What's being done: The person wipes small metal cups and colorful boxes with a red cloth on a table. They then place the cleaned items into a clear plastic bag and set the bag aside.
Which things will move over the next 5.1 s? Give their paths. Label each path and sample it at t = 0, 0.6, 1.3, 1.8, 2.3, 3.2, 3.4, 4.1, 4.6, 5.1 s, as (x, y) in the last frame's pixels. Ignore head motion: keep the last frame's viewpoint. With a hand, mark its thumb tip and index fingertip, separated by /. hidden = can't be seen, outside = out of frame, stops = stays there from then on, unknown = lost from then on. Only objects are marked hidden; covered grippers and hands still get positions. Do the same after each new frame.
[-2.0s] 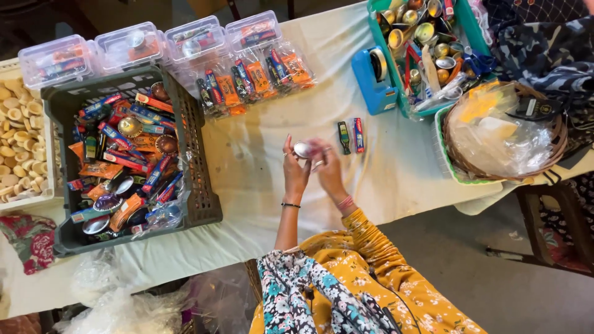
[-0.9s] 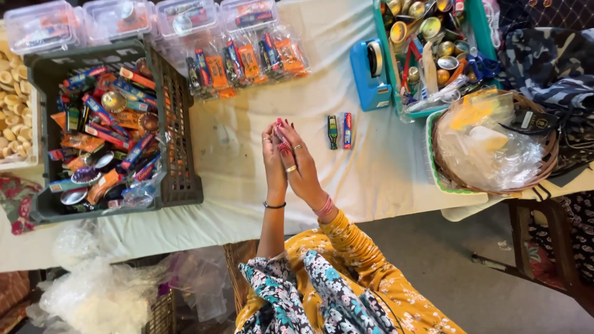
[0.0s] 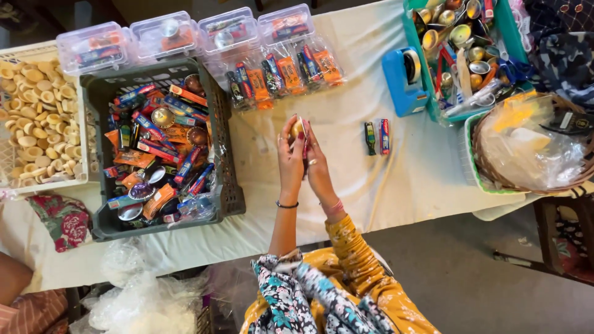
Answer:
small round metal cup: (297, 131) (305, 134) (315, 138) (324, 139) (320, 135) stops
red patterned cloth: (305, 137) (314, 135) (322, 131) (328, 127) (323, 125) (334, 144) stops
left hand: (300, 134)/(295, 118) (314, 140)/(311, 124) (312, 137)/(311, 124) (319, 135)/(318, 119) (311, 134)/(311, 119) (324, 141)/(314, 126) (327, 142)/(319, 132) (324, 139)/(313, 125) (329, 140)/(317, 126) (326, 140)/(318, 125)
right hand: (308, 148)/(303, 126) (325, 145)/(323, 120) (330, 140)/(324, 119) (341, 138)/(333, 124) (333, 134)/(326, 123) (335, 129)/(334, 122) stops

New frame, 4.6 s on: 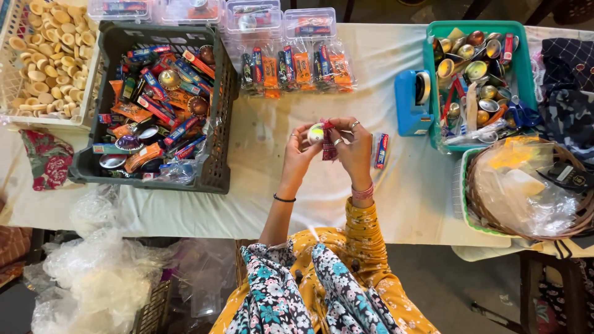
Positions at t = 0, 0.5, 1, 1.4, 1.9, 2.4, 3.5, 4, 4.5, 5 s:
red patterned cloth: (329, 142) (327, 144) (328, 146) (325, 143) (324, 144) (324, 150) (332, 137) (312, 127) (327, 140) (322, 136)
left hand: (322, 142)/(314, 125) (319, 141)/(315, 124) (316, 135)/(308, 124) (317, 140)/(306, 125) (315, 138)/(306, 128) (317, 138)/(304, 126) (312, 134)/(301, 121) (307, 130)/(305, 114) (321, 143)/(313, 124) (320, 146)/(308, 117)
right hand: (333, 129)/(332, 121) (331, 133)/(331, 124) (332, 135)/(331, 123) (334, 129)/(337, 117) (330, 136)/(331, 121) (328, 138)/(330, 123) (339, 130)/(348, 120) (321, 133)/(316, 116) (332, 126)/(333, 118) (327, 138)/(321, 121)

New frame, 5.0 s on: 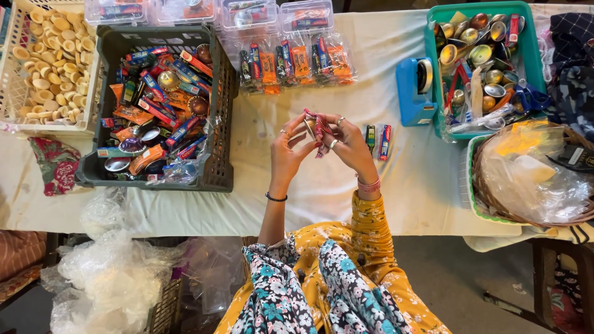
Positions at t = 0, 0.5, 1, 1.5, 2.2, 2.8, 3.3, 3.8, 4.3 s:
small round metal cup: (310, 129) (316, 135) (311, 132) (320, 135) (313, 128) (320, 137) (320, 138) (305, 132) (299, 138)
left hand: (318, 142)/(304, 114) (319, 148)/(316, 121) (318, 146)/(298, 109) (325, 150)/(313, 119) (321, 144)/(301, 114) (330, 154)/(309, 119) (328, 151)/(302, 117) (316, 145)/(300, 120) (311, 143)/(298, 124)
right hand: (325, 134)/(318, 117) (326, 128)/(317, 121) (321, 136)/(316, 121) (332, 121)/(320, 135) (325, 137)/(324, 121) (324, 130)/(321, 124) (325, 127)/(321, 123) (318, 134)/(317, 127) (311, 135)/(312, 119)

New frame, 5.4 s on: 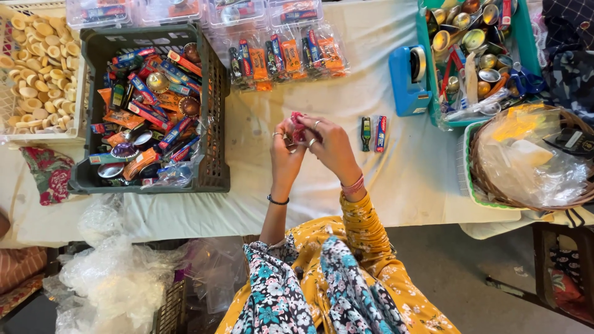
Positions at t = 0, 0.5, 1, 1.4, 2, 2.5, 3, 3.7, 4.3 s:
small round metal cup: (291, 137) (291, 135) (299, 136) (305, 134) (296, 124) (294, 124) (299, 130) (293, 127) (299, 132)
red patterned cloth: (298, 126) (303, 127) (307, 123) (310, 126) (309, 127) (315, 135) (294, 118) (307, 124) (310, 122)
left hand: (304, 138)/(294, 124) (305, 137)/(288, 115) (314, 139)/(295, 111) (313, 140)/(300, 123) (287, 128)/(296, 124) (278, 125)/(302, 121) (291, 130)/(299, 121) (299, 132)/(292, 114) (308, 138)/(301, 121)
right hand: (304, 133)/(297, 116) (310, 129)/(309, 129) (309, 122)/(305, 119) (313, 123)/(315, 117) (314, 125)/(314, 118) (316, 134)/(313, 125) (313, 132)/(299, 118) (317, 126)/(314, 120) (317, 122)/(317, 122)

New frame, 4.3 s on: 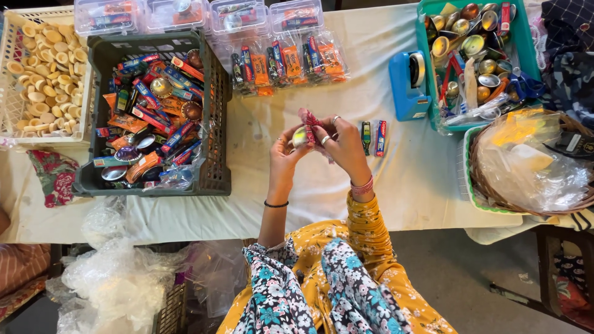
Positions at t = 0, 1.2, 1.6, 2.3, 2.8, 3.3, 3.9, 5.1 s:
small round metal cup: (301, 137) (293, 133) (294, 137) (294, 132) (270, 132) (262, 139) stops
red patterned cloth: (312, 127) (308, 130) (309, 130) (307, 131) (351, 120) (408, 117) (356, 114) (326, 136)
dark green bottle-shaped miniature box: (366, 136) (366, 136) (366, 136) (366, 136) (366, 136) (366, 136) hidden (328, 161)
left hand: (310, 144)/(303, 127) (295, 135)/(294, 126) (299, 137)/(295, 124) (294, 133)/(291, 125) (271, 127)/(267, 125) (265, 129)/(258, 127) (279, 155)/(271, 152) (327, 170)/(317, 163)
right hand: (318, 127)/(319, 128) (313, 131)/(315, 125) (312, 134)/(313, 126) (313, 131)/(316, 130) (352, 121)/(353, 119) (412, 122)/(412, 121) (351, 123)/(360, 113) (334, 128)/(330, 135)

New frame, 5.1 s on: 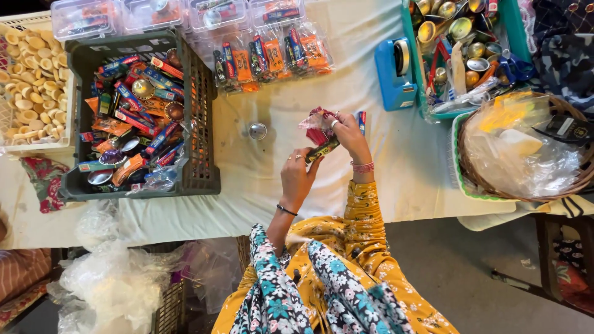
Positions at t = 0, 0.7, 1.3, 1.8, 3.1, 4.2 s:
red patterned cloth: (319, 125) (331, 105) (305, 104) (330, 107) (324, 109) (339, 108)
dark green bottle-shaped miniature box: (322, 149) (296, 116) (315, 117) (327, 132) (324, 138) (322, 138)
left hand: (321, 158)/(311, 151) (306, 133)/(298, 132) (326, 135)/(316, 134) (327, 144)/(332, 154) (332, 150)/(321, 153) (306, 140)/(318, 156)
right hand: (327, 117)/(323, 124) (344, 106)/(336, 103) (316, 108)/(311, 102) (337, 96)/(327, 101) (324, 103)/(327, 101) (343, 98)/(338, 99)

